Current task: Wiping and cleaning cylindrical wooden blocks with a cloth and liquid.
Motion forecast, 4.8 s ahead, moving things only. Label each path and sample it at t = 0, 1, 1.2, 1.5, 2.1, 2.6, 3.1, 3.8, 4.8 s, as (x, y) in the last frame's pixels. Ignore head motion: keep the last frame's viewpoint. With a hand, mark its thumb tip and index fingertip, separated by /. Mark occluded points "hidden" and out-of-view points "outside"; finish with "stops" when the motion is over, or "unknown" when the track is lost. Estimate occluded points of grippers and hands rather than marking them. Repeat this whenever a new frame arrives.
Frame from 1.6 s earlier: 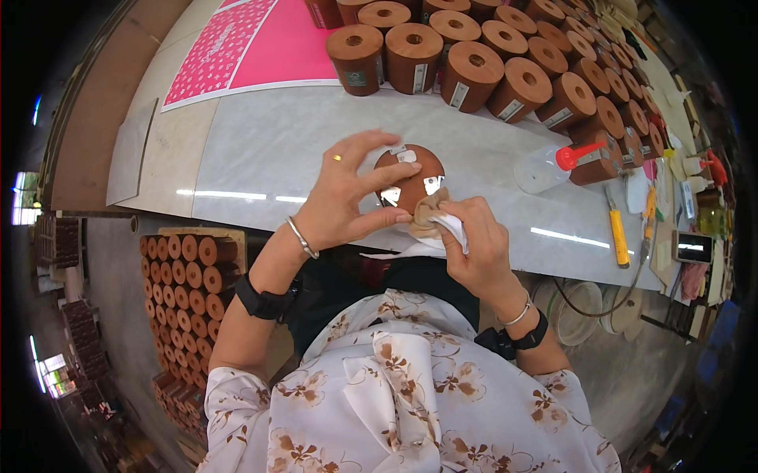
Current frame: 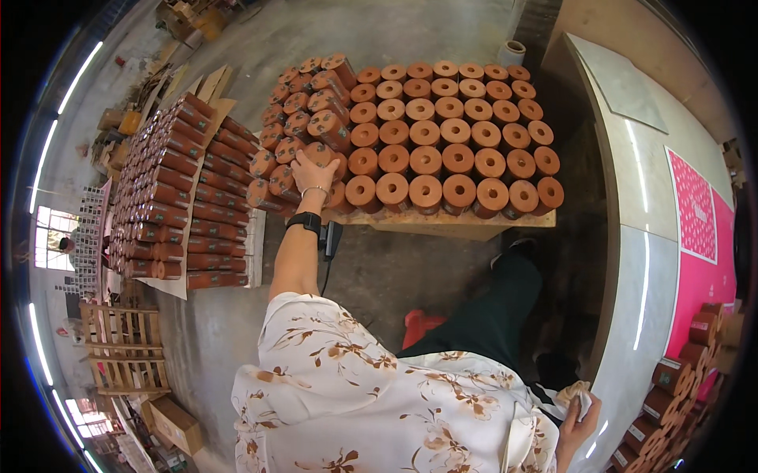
stained white cloth: (571, 401) (580, 382) (589, 368) (595, 421) (595, 440) (592, 448) (591, 449) (589, 441) (577, 451)
brown wooden cylinder block: (320, 162) (335, 160) hidden hidden hidden hidden hidden hidden hidden
left hand: (337, 162)/(298, 150) (479, 219)/(469, 190) (562, 336)/(573, 308) (591, 421)/(593, 408) (595, 432)/(598, 427) (599, 438)/(611, 426) (600, 437)/(597, 435) (596, 431)/(607, 426) (586, 445)/(606, 435)
right hand: (580, 398)/(582, 396) (592, 382)/(596, 373) (600, 366)/(597, 362) (608, 421)/(601, 410) (596, 457)/(603, 442) (589, 456)/(600, 443) (587, 454)/(599, 454) (592, 449)/(592, 437) (581, 451)/(585, 437)

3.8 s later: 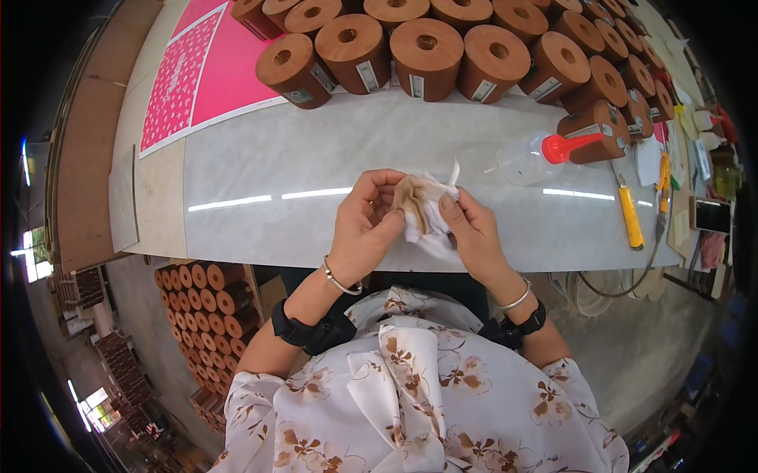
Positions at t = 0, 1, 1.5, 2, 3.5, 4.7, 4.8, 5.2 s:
stained white cloth: (426, 210) (441, 235) (466, 226) (444, 200) (373, 192) (436, 224) (406, 216) (342, 224)
brown wooden cylinder block: (294, 70) (294, 70) (291, 72) (351, 201) (372, 220) (350, 212) (353, 202) (354, 190)
left hand: (402, 211)/(402, 176) (424, 228)/(412, 181) (329, 92)/(286, 63) (387, 229)/(331, 163) (410, 239)/(361, 183) (385, 224)/(335, 166) (382, 216)/(331, 161) (369, 234)/(325, 190)
right hand: (439, 204)/(429, 193) (450, 214)/(431, 203) (472, 222)/(458, 202) (451, 214)/(447, 186) (388, 199)/(368, 193) (436, 230)/(431, 216) (406, 220)/(401, 206) (359, 229)/(345, 214)

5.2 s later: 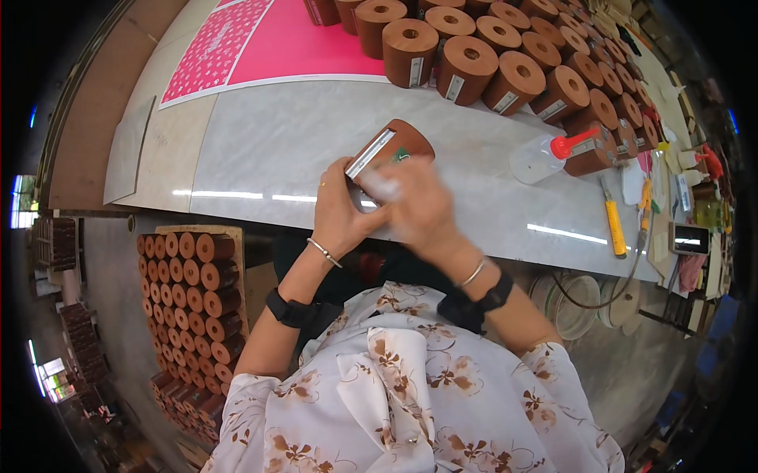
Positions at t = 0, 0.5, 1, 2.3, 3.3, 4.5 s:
stained white cloth: (379, 183) (422, 140) (401, 155) (438, 144) (429, 151) (442, 142)
brown wooden cylinder block: (391, 160) (401, 172) (396, 176) (413, 181) stops
left hand: (391, 209)/(354, 164) (402, 212)/(366, 161) (405, 220)/(361, 170) (412, 220)/(380, 170) (407, 223)/(383, 171) (416, 221)/(380, 169)
right hand: (392, 192)/(386, 173) (429, 146)/(427, 131) (411, 162)/(406, 147) (446, 157)/(447, 139) (427, 171)/(426, 155) (445, 148)/(441, 133)

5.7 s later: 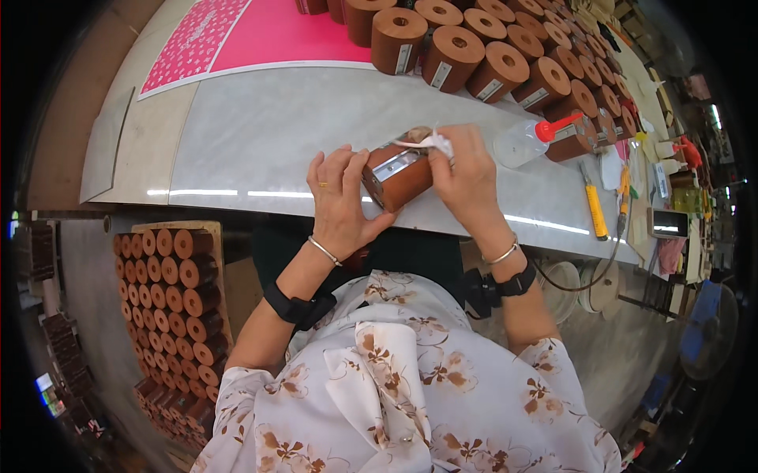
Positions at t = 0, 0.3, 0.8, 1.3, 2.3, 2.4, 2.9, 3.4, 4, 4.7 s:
stained white cloth: (426, 141) (407, 149) (462, 155) (354, 199) (380, 134) (375, 171) (392, 185) (400, 175) stops
brown wooden cylinder block: (399, 174) (394, 181) (400, 181) (367, 160) (370, 166) (375, 160) (374, 160) (370, 159) (365, 161) (364, 161)
left hand: (392, 208)/(366, 152) (397, 215)/(360, 159) (393, 217)/(360, 157) (388, 198)/(348, 133) (393, 195)/(356, 141) (393, 191)/(357, 142) (390, 194)/(356, 141) (370, 194)/(356, 127) (371, 199)/(340, 137) (363, 201)/(343, 136)
right hand: (425, 162)/(424, 141) (403, 164)/(403, 150) (466, 156)/(468, 147) (372, 185)/(364, 167) (383, 149)/(374, 130) (385, 174)/(375, 156) (406, 199)/(396, 179) (411, 191)/(408, 171) stops

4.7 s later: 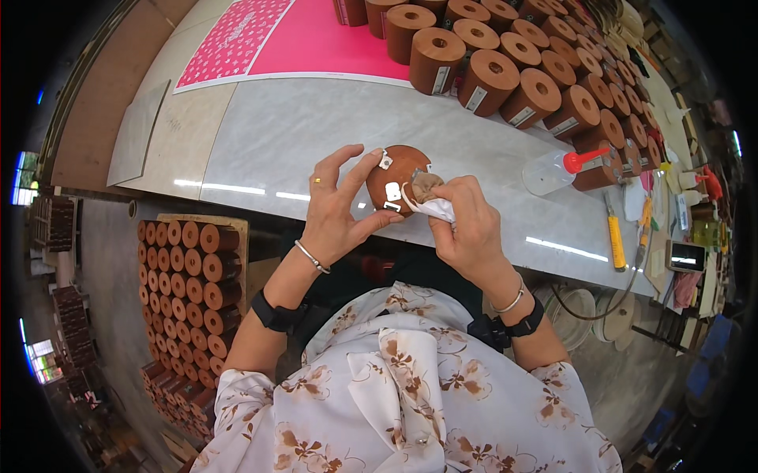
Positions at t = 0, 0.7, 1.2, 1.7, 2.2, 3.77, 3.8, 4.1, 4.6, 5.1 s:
stained white cloth: (431, 196) (430, 196) (438, 202) (458, 228) (481, 161) (406, 201) (407, 202) (409, 210) (491, 221) (483, 233)
brown wooden cylinder block: (398, 180) (400, 180) (398, 181) (403, 182) (413, 169) (232, 412) (230, 410) hidden hidden hidden
left hand: (394, 217)/(380, 154) (382, 210)/(379, 163) (386, 213)/(370, 161) (404, 219)/(363, 147) (428, 209)/(391, 153) (228, 397)/(239, 421) (229, 396)/(239, 420) (246, 396)/(248, 401) (252, 188)/(228, 163) (442, 85)/(402, 50)
right hand: (435, 213)/(439, 192) (435, 212)/(439, 191) (439, 215)/(445, 195) (457, 237)/(462, 221) (482, 166)/(479, 158) (416, 203)/(412, 194) (416, 203)/(411, 195) (414, 214)/(410, 206) (493, 227)/(496, 219) (486, 241)/(492, 227)

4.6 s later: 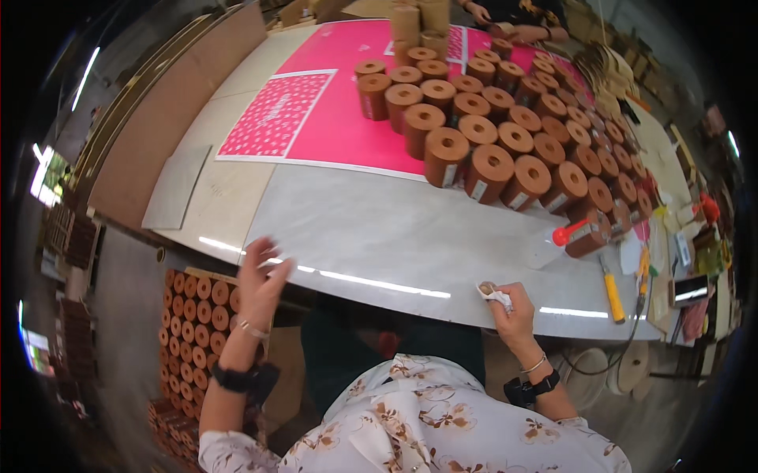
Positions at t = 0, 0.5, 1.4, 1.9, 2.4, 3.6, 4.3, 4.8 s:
stained white cloth: (493, 294) (486, 305) (426, 250) (424, 268) (399, 272) (469, 302) (437, 292) (430, 292)
brown wooden cylinder block: (445, 155) (438, 154) (415, 259) (423, 262) (428, 257) (422, 262) (407, 270) (410, 269)
left hand: (289, 261)/(268, 237) (450, 178)/(416, 145) (432, 287)/(404, 241) (435, 288)/(410, 243) (434, 294)/(410, 249) (431, 291)/(411, 244) (404, 305)/(394, 245) (401, 254)/(404, 250)
right hand: (494, 300)/(497, 292) (489, 313)/(493, 300) (435, 267)/(428, 254) (433, 282)/(426, 266) (405, 281)/(404, 266) (470, 310)/(469, 298) (443, 306)/(436, 279) (440, 307)/(432, 284)

